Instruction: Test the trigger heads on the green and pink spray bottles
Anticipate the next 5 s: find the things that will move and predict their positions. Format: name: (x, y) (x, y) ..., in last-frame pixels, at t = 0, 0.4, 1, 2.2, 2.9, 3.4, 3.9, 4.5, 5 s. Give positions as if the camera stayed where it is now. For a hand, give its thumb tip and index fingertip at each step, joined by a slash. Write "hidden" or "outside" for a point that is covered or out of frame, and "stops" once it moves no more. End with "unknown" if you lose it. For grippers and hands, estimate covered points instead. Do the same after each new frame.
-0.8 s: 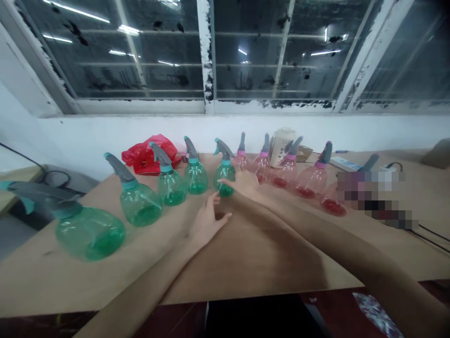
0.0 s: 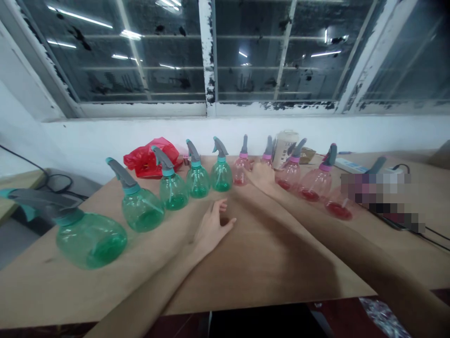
pink spray bottle with grey trigger head: (242, 169) (242, 169) (253, 187) (274, 203) (276, 203) (276, 204) (278, 204) (289, 200) (292, 197)
left hand: (232, 219)/(226, 203) (231, 218)/(225, 203) (236, 210)/(228, 197) (271, 191)/(271, 187) (274, 190)/(271, 193) (274, 189)/(272, 190) (278, 186)/(277, 184) (282, 185)/(274, 183) (282, 183)/(273, 183)
right hand: (239, 165)/(252, 163) (238, 159)/(246, 158) (243, 178)/(255, 175) (259, 236)/(257, 194) (262, 235)/(258, 196) (263, 236)/(259, 193) (265, 237)/(259, 196) (385, 218)/(391, 205) (373, 214)/(382, 202)

